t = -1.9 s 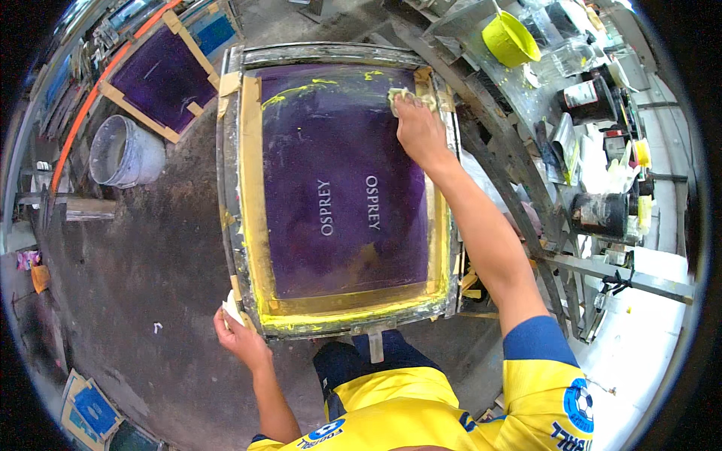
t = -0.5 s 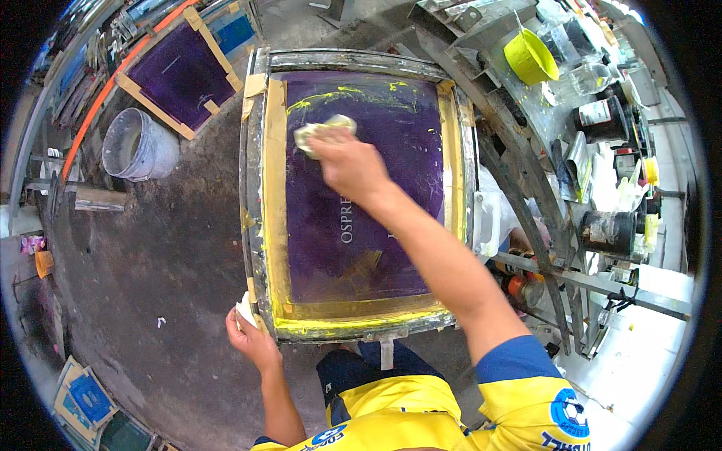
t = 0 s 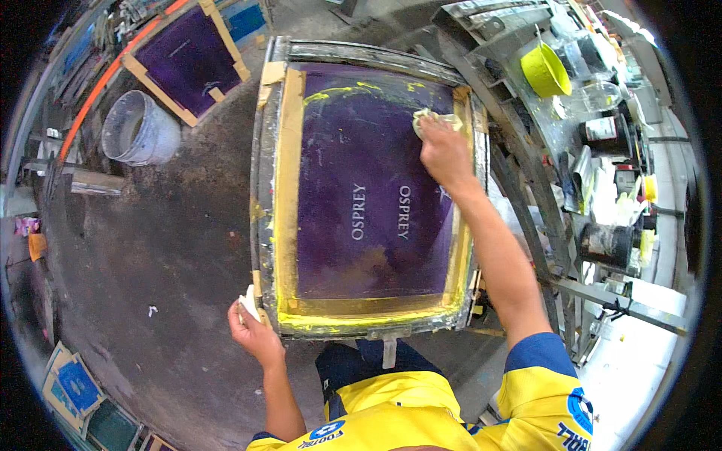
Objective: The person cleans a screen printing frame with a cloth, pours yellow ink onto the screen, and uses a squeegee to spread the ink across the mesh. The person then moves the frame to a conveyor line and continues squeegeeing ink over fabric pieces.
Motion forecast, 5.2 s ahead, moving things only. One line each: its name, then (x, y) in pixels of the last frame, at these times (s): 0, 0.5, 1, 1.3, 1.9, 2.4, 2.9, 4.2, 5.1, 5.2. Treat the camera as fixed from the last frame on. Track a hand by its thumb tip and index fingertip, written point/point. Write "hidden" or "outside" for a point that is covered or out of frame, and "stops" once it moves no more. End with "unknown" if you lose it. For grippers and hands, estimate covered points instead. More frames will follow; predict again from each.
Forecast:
yellow-stained rag: (432, 121) (433, 145) (351, 117) (333, 109) (300, 236) (360, 132) (330, 166) (404, 288) (459, 268) (452, 265)
right hand: (432, 136)/(420, 119) (439, 161)/(429, 141) (355, 139)/(342, 130) (343, 125)/(320, 115) (315, 255)/(295, 251) (376, 117)/(370, 108) (338, 174)/(349, 181) (421, 291)/(408, 291) (459, 279)/(464, 266) (454, 274)/(457, 261)

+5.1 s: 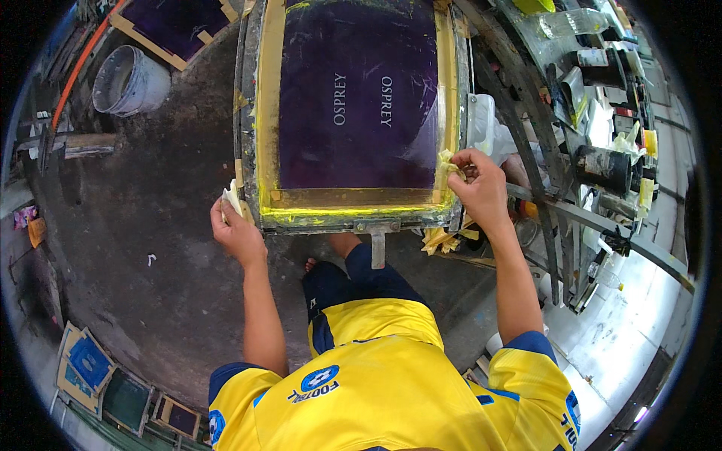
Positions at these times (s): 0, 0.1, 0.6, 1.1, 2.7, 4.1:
yellow-stained rag: (450, 165) (442, 162) (427, 152) (302, 166) (429, 36) (293, 49)
white cloth: (231, 200) (231, 199) (235, 199) (234, 197) (233, 207) (245, 204)
right hand: (451, 175)/(455, 163) (445, 171)/(448, 158) (433, 160)/(432, 143) (318, 168)/(303, 160) (441, 54)/(431, 48) (312, 59)/(299, 59)

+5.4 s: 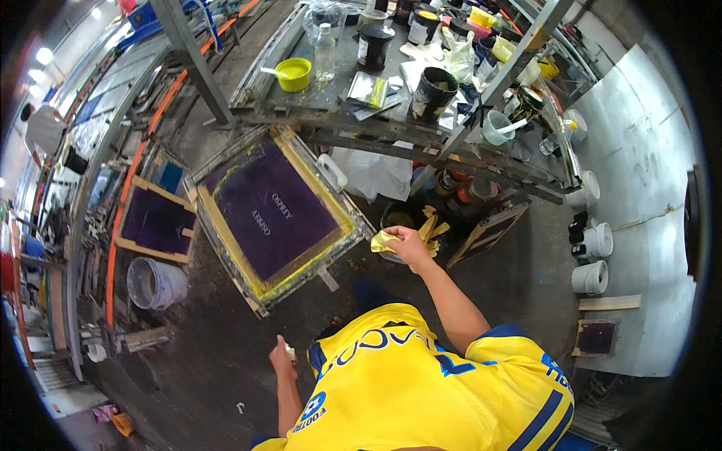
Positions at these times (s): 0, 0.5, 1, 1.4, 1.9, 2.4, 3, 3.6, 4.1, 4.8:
purple screen printing frame: (274, 212) (274, 212) (274, 212) (274, 212) (274, 212) (274, 212) (274, 212) (266, 218) (201, 275) (308, 239)
yellow-stained rag: (384, 241) (449, 89) hidden hidden hidden hidden hidden hidden hidden hidden
white cloth: (289, 352) (296, 352) (260, 271) (278, 228) (276, 211) (266, 202) (283, 278) (295, 308) (258, 362) hidden
left hand: (279, 336)/(288, 342) (288, 344)/(293, 351) (257, 267)/(254, 261) (252, 229)/(250, 228) (247, 315)/(254, 314) (268, 313)/(276, 312) (256, 307)/(252, 295) (297, 296)/(298, 303) (278, 363)/(257, 361) (271, 329)/(276, 321)
right hand: (385, 237)/(383, 232) (449, 99)/(448, 86) (324, 191)/(317, 181) (318, 209)/(311, 199) (276, 221)/(262, 211) (264, 228)/(255, 214) (271, 272)/(271, 277) (323, 184)/(321, 186) (226, 330)/(228, 292) (402, 238)/(406, 250)

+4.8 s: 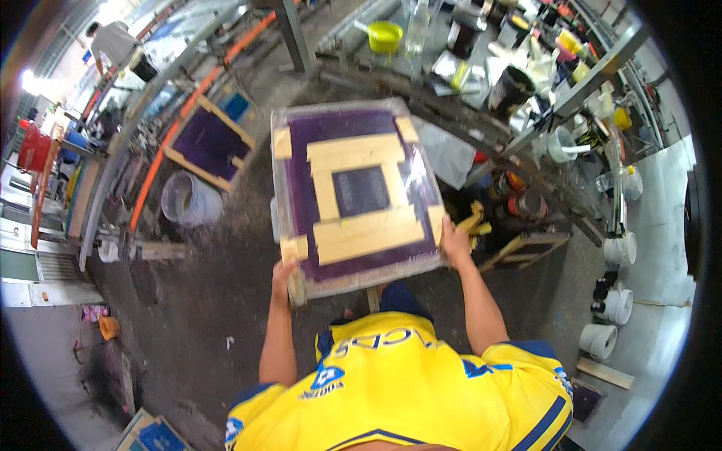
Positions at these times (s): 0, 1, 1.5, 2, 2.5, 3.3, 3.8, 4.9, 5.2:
purple screen printing frame: (355, 194) (373, 181) stops
white cloth: hidden (339, 161) (363, 155) (382, 200) (396, 210) (334, 208) (344, 221) (311, 231) (314, 211)
left hand: (292, 264)/(300, 259) (349, 169)/(350, 147) (384, 160)/(378, 136) (389, 204)/(386, 175) (428, 212)/(415, 182) (345, 210)/(343, 193) (348, 235)/(352, 219) (329, 225)/(330, 209) (317, 208)/(314, 201)
right hand: (446, 218)/(445, 233) (453, 202)/(452, 213) (454, 205)/(452, 215) (455, 206)/(455, 216) (459, 202)/(461, 213) stops

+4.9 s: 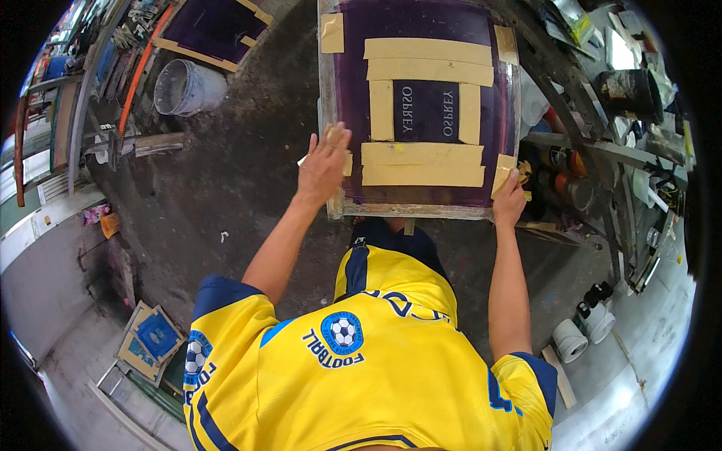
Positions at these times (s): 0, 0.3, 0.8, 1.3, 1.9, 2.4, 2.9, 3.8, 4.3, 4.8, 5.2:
purple screen printing frame: (420, 106) (418, 106) (418, 105) (414, 105) (417, 106) (413, 104) (420, 106) (298, 180) (420, 159) (450, 139) (457, 129)
white cloth: (319, 159) (325, 138) (359, 135) (351, 121) (423, 151) (321, 105) (453, 215) hidden hidden hidden (338, 163)
left hand: (345, 154)/(350, 133) (330, 134)/(328, 123) (357, 127)/(355, 123) (348, 112)/(348, 111) (418, 181)/(432, 158) (324, 98)/(322, 86) (439, 208)/(465, 203) (324, 221)/(314, 206) (324, 213)/(338, 194) (356, 161)/(378, 162) (335, 148)/(339, 149)
right hand: (515, 169)/(509, 173) (514, 168)/(509, 173) (515, 169)/(510, 173) (513, 169)/(507, 172) (513, 170)/(508, 174) (512, 170)/(505, 176) (516, 169)/(498, 171) (327, 280)/(340, 249) (546, 286)/(556, 265) (546, 326)/(551, 298) (528, 335)/(532, 311)

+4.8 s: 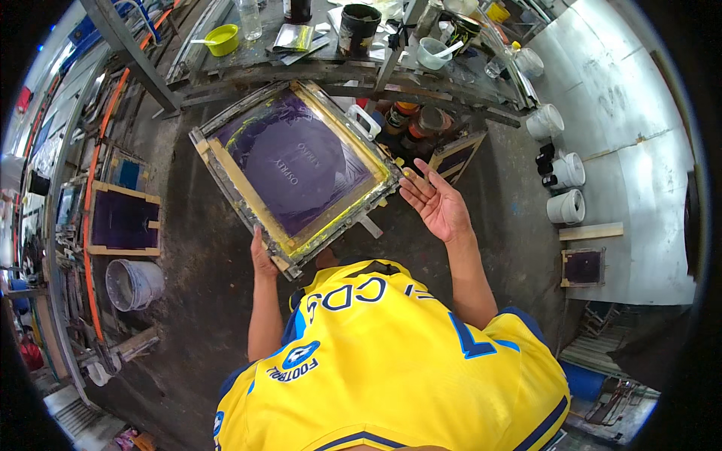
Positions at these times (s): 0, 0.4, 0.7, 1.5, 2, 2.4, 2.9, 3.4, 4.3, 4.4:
white cloth: hidden (259, 249) (304, 293) (487, 180) (496, 166) (480, 194) (474, 255) (447, 347) (471, 369) (472, 370)
left hand: (257, 225)/(271, 217) (249, 239)/(253, 241) (292, 278)/(304, 285) (488, 184)/(481, 186) (494, 167)/(487, 163) (481, 198)/(473, 187) (481, 263)/(472, 252) (433, 360)/(429, 356) (463, 373)/(466, 368) (463, 374)/(466, 369)
right hand: (436, 174)/(419, 162) (447, 198)/(436, 189) (466, 245)/(462, 238) (534, 200)/(520, 195) (525, 181)/(511, 177) (507, 184)/(491, 183) (482, 249)/(462, 241) (471, 303)/(455, 302) (483, 338)/(453, 352) (484, 340)/(454, 353)

